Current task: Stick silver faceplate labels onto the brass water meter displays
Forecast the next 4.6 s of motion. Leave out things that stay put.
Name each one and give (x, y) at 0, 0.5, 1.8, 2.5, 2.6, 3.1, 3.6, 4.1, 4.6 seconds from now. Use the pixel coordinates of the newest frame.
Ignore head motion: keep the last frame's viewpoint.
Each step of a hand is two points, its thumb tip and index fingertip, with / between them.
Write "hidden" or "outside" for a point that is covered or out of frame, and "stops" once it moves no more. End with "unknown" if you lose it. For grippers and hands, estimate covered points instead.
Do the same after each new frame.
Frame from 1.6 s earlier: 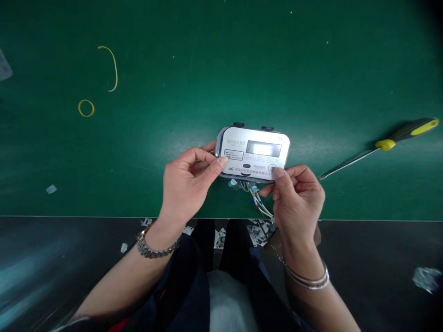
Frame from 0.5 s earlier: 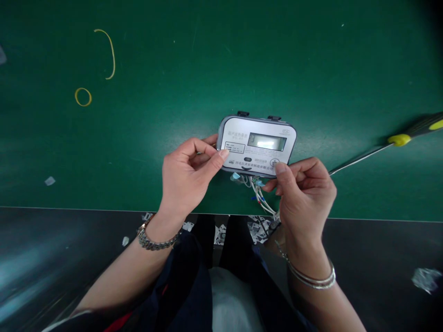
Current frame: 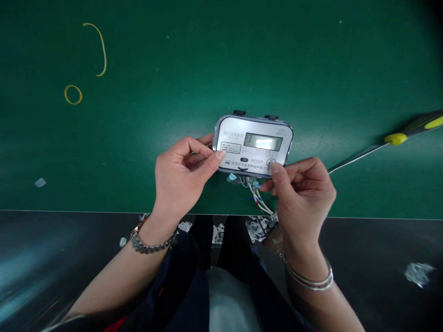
silver faceplate label: (253, 147) (253, 148) (248, 149) (248, 153) (248, 151) (249, 149) (248, 150) (243, 151) (251, 146)
water meter with grey display housing and cable: (253, 148) (252, 149) (248, 149) (247, 152) (247, 150) (249, 149) (248, 152) (243, 152) (251, 147)
left hand: (225, 155)/(215, 158) (228, 158)/(207, 150) (241, 168)/(219, 125) (244, 183)/(225, 122) (244, 183)/(225, 122) (245, 183)/(228, 120) (247, 187)/(229, 122) (248, 189)/(230, 114) (246, 188)/(238, 145)
right hand: (272, 165)/(284, 178) (269, 167)/(281, 179) (274, 163)/(277, 179) (276, 165)/(280, 178) (277, 164)/(280, 177) (307, 140)/(305, 124) (282, 142)/(258, 128) (254, 138)/(226, 131) (256, 171)/(243, 164)

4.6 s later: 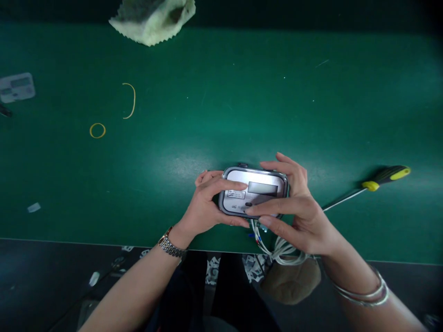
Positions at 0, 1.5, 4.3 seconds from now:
left hand: (249, 230)/(243, 189) (238, 237)/(233, 164) unknown
right hand: (259, 216)/(248, 210) (336, 216)/(318, 209) (150, 251)/(140, 226)

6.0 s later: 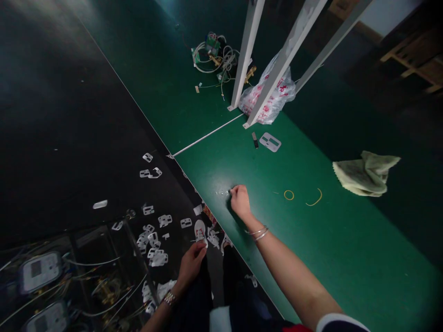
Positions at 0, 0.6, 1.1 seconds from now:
small white sticker: (230, 192) (231, 219) (239, 224)
left hand: (207, 247)/(207, 248) (233, 227)/(234, 227) (242, 227)/(240, 227)
right hand: (230, 187)/(231, 190) (238, 217)/(239, 223) (247, 225)/(247, 231)

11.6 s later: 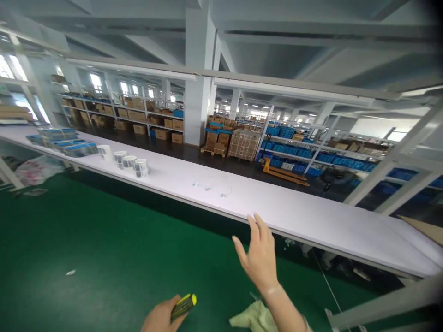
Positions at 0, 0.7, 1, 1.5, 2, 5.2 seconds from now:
yellow and black screwdriver: (176, 311) (213, 309) (228, 309) (248, 308) (253, 304) hidden
thin seal wire: (216, 181) (242, 276) outside (296, 278) hidden hidden
right hand: (236, 241)/(249, 218) (183, 205)/(189, 209) (252, 289)/(252, 304) (300, 266)/(301, 267) (289, 243)/(290, 245) unknown

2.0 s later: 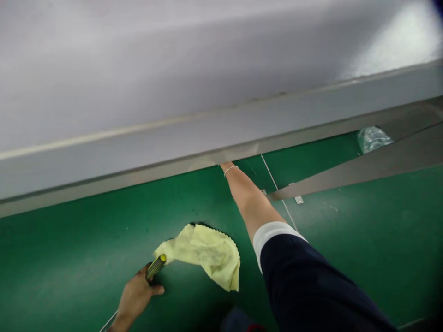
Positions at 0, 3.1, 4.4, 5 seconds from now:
yellow and black screwdriver: (147, 277) hidden (313, 293) (313, 293)
clear plastic bag of small parts: (374, 139) outside outside outside
left hand: (159, 286)/(155, 269) outside outside outside

